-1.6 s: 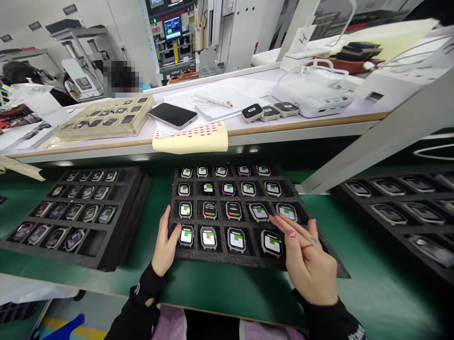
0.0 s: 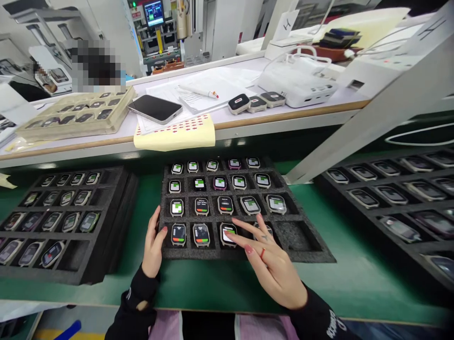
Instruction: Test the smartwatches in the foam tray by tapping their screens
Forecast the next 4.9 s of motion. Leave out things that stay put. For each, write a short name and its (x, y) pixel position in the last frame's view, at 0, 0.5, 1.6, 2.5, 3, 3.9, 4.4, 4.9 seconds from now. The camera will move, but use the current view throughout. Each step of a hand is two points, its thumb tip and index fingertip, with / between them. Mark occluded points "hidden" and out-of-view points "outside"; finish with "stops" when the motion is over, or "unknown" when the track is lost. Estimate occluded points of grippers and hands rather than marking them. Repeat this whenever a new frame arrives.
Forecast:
black foam tray of lit smartwatches: (223, 195) (223, 195) (223, 193) (221, 203) (220, 208) stops
left hand: (164, 226)/(159, 208) (161, 222)/(160, 207) (163, 221)/(162, 207) (155, 231)/(156, 217) (158, 209)/(158, 198) (159, 210)/(160, 199) (159, 211)/(160, 200) (164, 220)/(160, 199)
right hand: (245, 247)/(225, 237) (293, 240)/(265, 228) (317, 203)/(303, 197) (303, 217)/(289, 204) (302, 219)/(297, 195) (206, 239)/(191, 224) (200, 236)/(186, 225) (221, 233)/(206, 218)

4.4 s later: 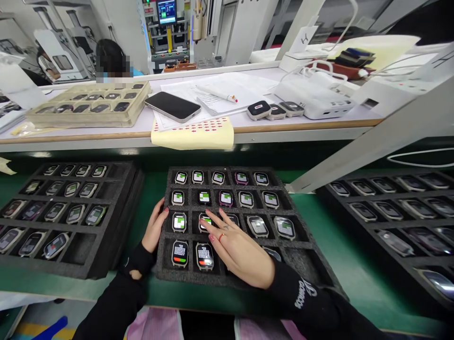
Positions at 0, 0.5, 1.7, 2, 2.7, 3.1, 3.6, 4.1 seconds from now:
left hand: (167, 208)/(167, 197) (172, 217)/(168, 197) (175, 220)/(166, 199) (168, 214)/(167, 198) (159, 209)/(166, 200) stops
right hand: (212, 235)/(196, 224) (234, 234)/(217, 218) (248, 234)/(229, 218) (251, 235)/(231, 222) (256, 235)/(234, 219) (247, 238)/(226, 224) (247, 235)/(226, 221) (281, 233)/(259, 217)

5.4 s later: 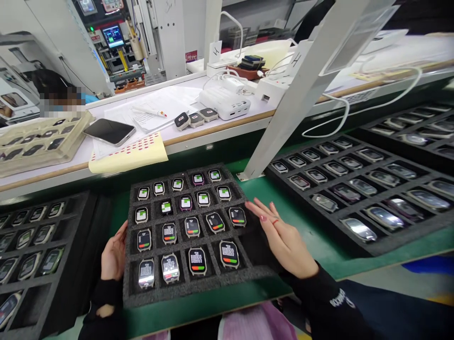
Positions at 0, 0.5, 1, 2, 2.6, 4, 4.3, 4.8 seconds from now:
black foam tray of lit smartwatches: (189, 215) (187, 215) (187, 219) (194, 228) stops
left hand: (121, 231)/(129, 221) (123, 236)/(127, 222) (128, 238)/(128, 226) (124, 225)/(133, 214) (126, 223)/(134, 213) (127, 219)/(134, 210) stops
right hand: (258, 217)/(244, 203) (250, 211)/(240, 200) (252, 213)/(238, 200) (240, 212)/(223, 206) (228, 214)/(210, 211) (202, 215)/(193, 215) (210, 214)/(200, 216) (212, 211)/(196, 208)

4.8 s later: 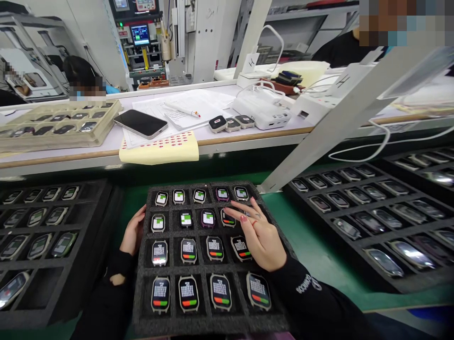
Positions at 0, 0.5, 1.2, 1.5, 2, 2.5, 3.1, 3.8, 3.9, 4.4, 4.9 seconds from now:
left hand: (145, 213)/(149, 204) (148, 215)/(148, 204) (151, 221)/(149, 206) (151, 221)/(149, 206) (155, 222)/(150, 206) (151, 219)/(147, 205) (156, 211)/(159, 198) (158, 203)/(162, 192) (155, 202)/(160, 192) (150, 195)/(149, 187) (154, 196)/(150, 186)
right hand: (241, 217)/(221, 212) (215, 226)/(200, 218) (195, 227)/(182, 226) (187, 228)/(176, 229) (202, 219)/(187, 215) (209, 213)/(195, 209) (217, 210)/(201, 204) (226, 208)/(209, 205) (227, 208)/(209, 208) (191, 206)/(177, 202) (178, 205)/(170, 200)

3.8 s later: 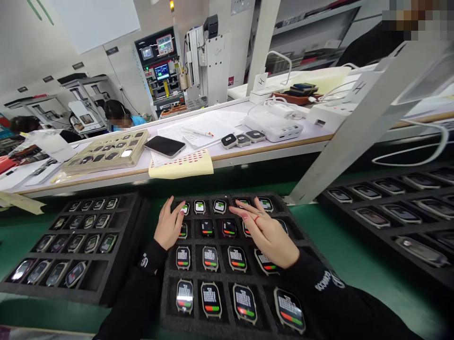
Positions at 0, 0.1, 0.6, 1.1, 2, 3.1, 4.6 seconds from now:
left hand: (181, 211)/(184, 202) (178, 210)/(182, 201) (174, 204)/(173, 197) (177, 206)/(174, 196) (178, 206)/(176, 199) (174, 204)/(175, 201) (173, 206)/(175, 196)
right hand: (243, 215)/(227, 213) (243, 215)/(227, 215) (210, 214)/(198, 211) (199, 213)/(191, 209) (210, 210)/(201, 207) (186, 211)/(182, 209) (228, 206)/(218, 203)

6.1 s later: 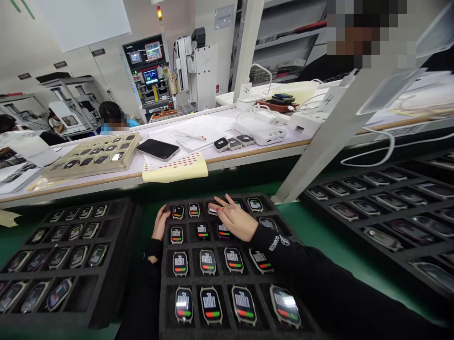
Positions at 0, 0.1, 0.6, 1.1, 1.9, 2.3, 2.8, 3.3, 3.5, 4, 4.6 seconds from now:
black foam tray of lit smartwatches: (228, 245) (228, 245) (228, 245) (228, 245) (228, 245) (227, 242) (226, 245) (218, 229) stops
left hand: (169, 210)/(168, 205) (169, 210)/(168, 205) (170, 211)/(169, 204) (170, 210)/(169, 204) (171, 209)/(169, 204) (170, 209)/(169, 204) (166, 225)/(168, 220) (165, 214)/(167, 211) (164, 215)/(168, 213) (161, 250)/(163, 244) (171, 274)/(159, 256)
right hand: (215, 210)/(206, 211) (216, 211)/(207, 212) (243, 202)/(229, 201) (243, 205)/(230, 204) (260, 205)/(247, 207) (267, 200)/(253, 195) (289, 229)/(275, 222) (272, 211)/(257, 207) (273, 211)/(259, 207) (309, 268)/(286, 246) (301, 299)/(272, 283)

